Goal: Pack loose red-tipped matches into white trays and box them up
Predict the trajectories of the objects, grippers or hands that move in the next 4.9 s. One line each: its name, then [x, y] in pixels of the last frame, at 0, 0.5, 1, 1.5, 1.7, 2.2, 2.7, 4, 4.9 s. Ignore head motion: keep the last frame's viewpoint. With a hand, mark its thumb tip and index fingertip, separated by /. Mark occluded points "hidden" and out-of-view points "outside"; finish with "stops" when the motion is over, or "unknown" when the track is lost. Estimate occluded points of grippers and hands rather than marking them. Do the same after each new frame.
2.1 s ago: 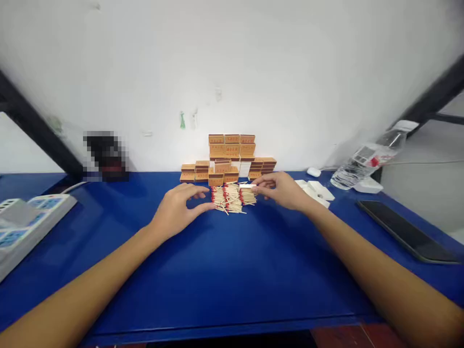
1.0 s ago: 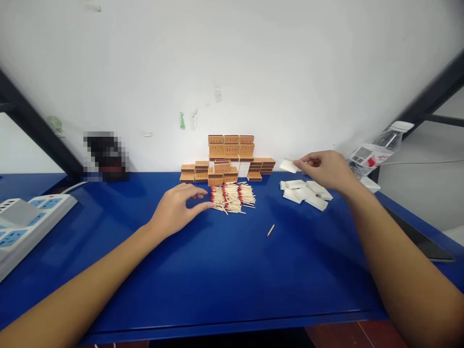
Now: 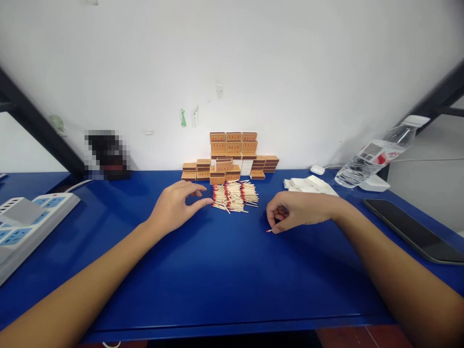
orange matchbox sleeve: [204, 161] [204, 161] [204, 161] [202, 163] [198, 161] [224, 192] [236, 189] [268, 174] [270, 174]
white matchbox tray: hidden hidden hidden hidden hidden [209, 196] [221, 193] [220, 195] [252, 195]
bunch of red-tipped matches: hidden hidden hidden hidden hidden [208, 195] [220, 192] [223, 195] [252, 195]
left hand: [212, 202]/[206, 191] [192, 187]/[188, 177] [202, 168]/[199, 160] [203, 171]/[200, 163] [199, 170]/[196, 161] [225, 197]/[226, 185] [226, 203]/[221, 185] [222, 205]/[219, 186] [218, 204]/[218, 187]
right hand: [272, 232]/[277, 233] [247, 200]/[253, 203] [252, 194]/[255, 197] [255, 190]/[257, 194] [256, 187]/[259, 190] [235, 195]/[230, 191] [245, 186]/[247, 193] [273, 173]/[279, 177] [253, 191]/[258, 198]

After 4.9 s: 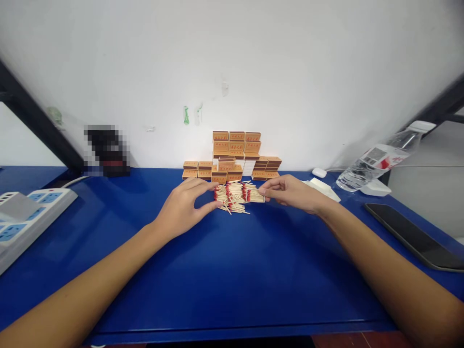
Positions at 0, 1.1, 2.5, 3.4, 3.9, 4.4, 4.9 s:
white matchbox tray: [255, 196] [255, 189] [324, 182] [324, 182] [324, 182] [324, 182] hidden
orange matchbox sleeve: [191, 164] [191, 164] [191, 164] [189, 176] [228, 197] [233, 192] [258, 173]
white matchbox tray: hidden hidden hidden hidden [214, 203] [219, 195] [221, 192]
bunch of red-tipped matches: hidden hidden hidden hidden [214, 203] [218, 195] [221, 191]
left hand: [221, 204]/[221, 187] [218, 202]/[216, 190] [202, 189]/[201, 179] [195, 183]/[187, 176] [231, 206]/[232, 191] [223, 204]/[224, 189] [217, 200]/[218, 187]
right hand: [256, 191]/[260, 199] [260, 193]/[259, 192] [316, 172]/[316, 176] [279, 171]/[279, 176] [240, 197]/[240, 204] [245, 192]/[249, 201] [263, 174]/[267, 182]

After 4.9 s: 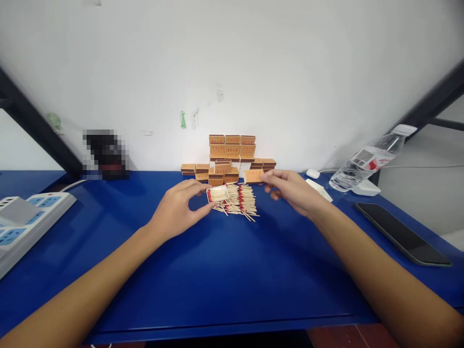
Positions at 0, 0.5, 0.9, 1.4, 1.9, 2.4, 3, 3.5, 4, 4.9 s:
orange matchbox sleeve: [254, 176] [259, 158] stops
white matchbox tray: [218, 194] [214, 195] [219, 199] [229, 208] [247, 183] [246, 180] [247, 179] [256, 170] hidden hidden
bunch of red-tipped matches: [218, 193] [214, 194] [220, 198] [229, 207] [247, 185] [246, 189] hidden hidden hidden hidden
left hand: [214, 203]/[215, 190] [209, 202]/[210, 188] [215, 208]/[217, 190] [221, 217]/[225, 196] [215, 210]/[217, 195] [215, 210]/[216, 194] [214, 208]/[216, 195] [210, 205]/[213, 193] [202, 197]/[203, 188] [205, 182]/[198, 179]
right hand: [258, 177]/[262, 184] [260, 158]/[265, 161] [255, 162]/[261, 168] [230, 200]/[240, 211] [247, 180]/[253, 186] [249, 181]/[252, 186] [251, 183]/[250, 183] [262, 173]/[260, 171] unknown

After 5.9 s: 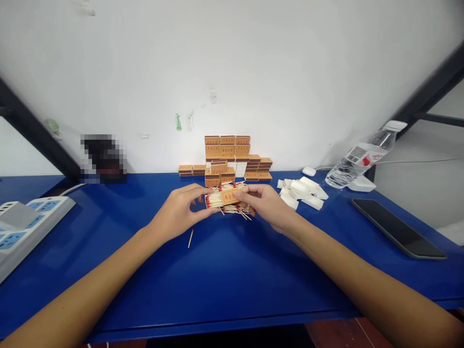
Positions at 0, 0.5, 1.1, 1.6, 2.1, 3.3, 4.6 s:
orange matchbox sleeve: [230, 196] [280, 163] [270, 156] [264, 158] stops
white matchbox tray: [213, 201] [207, 199] [206, 199] [197, 190] [191, 187] [203, 198] [218, 217]
bunch of red-tipped matches: [213, 200] [208, 198] [206, 198] [198, 189] [191, 186] [203, 198] [219, 216]
left hand: [218, 210]/[217, 195] [209, 207]/[207, 194] [206, 206]/[206, 194] [198, 198]/[196, 187] [191, 194]/[189, 183] [203, 205]/[202, 192] [218, 227]/[222, 209]
right hand: [232, 194]/[239, 202] [279, 162]/[285, 166] [273, 153]/[277, 158] [272, 155]/[273, 158] [187, 240]/[195, 237] [244, 204]/[246, 206] [219, 210]/[230, 222]

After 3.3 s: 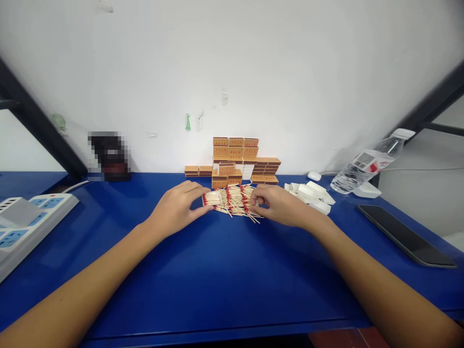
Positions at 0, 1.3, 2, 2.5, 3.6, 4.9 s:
white matchbox tray: [212, 199] [229, 219] [235, 184] [240, 182] [235, 180] [289, 175]
bunch of red-tipped matches: [212, 198] [229, 218] [235, 184] [240, 182] [235, 191] hidden
left hand: [213, 206]/[212, 193] [229, 229]/[233, 210] [210, 203]/[202, 205] [209, 203]/[201, 205] stops
right hand: [253, 207]/[256, 208] [231, 211]/[241, 224] [237, 180]/[243, 192] [241, 178]/[246, 185] [241, 182]/[240, 184] [291, 171]/[298, 179]

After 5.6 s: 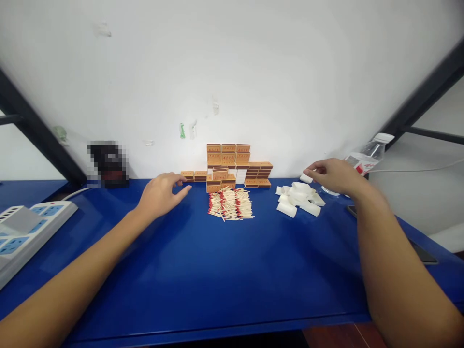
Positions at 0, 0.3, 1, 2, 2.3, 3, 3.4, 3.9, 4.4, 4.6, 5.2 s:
orange matchbox sleeve: [188, 174] [188, 172] [185, 177] [219, 206] [235, 193] [254, 180] stops
white matchbox tray: hidden hidden hidden [203, 212] [212, 201] [213, 199] [215, 202] [220, 207] [227, 206] [240, 193] [243, 185]
bunch of red-tipped matches: hidden hidden hidden [203, 212] [212, 200] [213, 199] [215, 201] [220, 206] [227, 205] [240, 193] [243, 192]
left hand: [191, 187]/[186, 185] [192, 179]/[188, 170] [189, 183]/[183, 177] [222, 215]/[222, 196] [215, 208]/[212, 195] [217, 209]/[212, 191] [220, 212]/[216, 193] [224, 218]/[223, 196] [221, 217]/[218, 195] [215, 212]/[213, 196] [216, 213]/[214, 201]
right hand: [306, 172]/[307, 177] [299, 169]/[299, 174] [292, 167]/[291, 172] [225, 200]/[230, 211] [241, 187]/[244, 195] [256, 178]/[259, 179] [256, 180]/[258, 179] [222, 198]/[231, 213] [229, 198]/[238, 211] [240, 187]/[248, 200] [245, 185]/[249, 190]

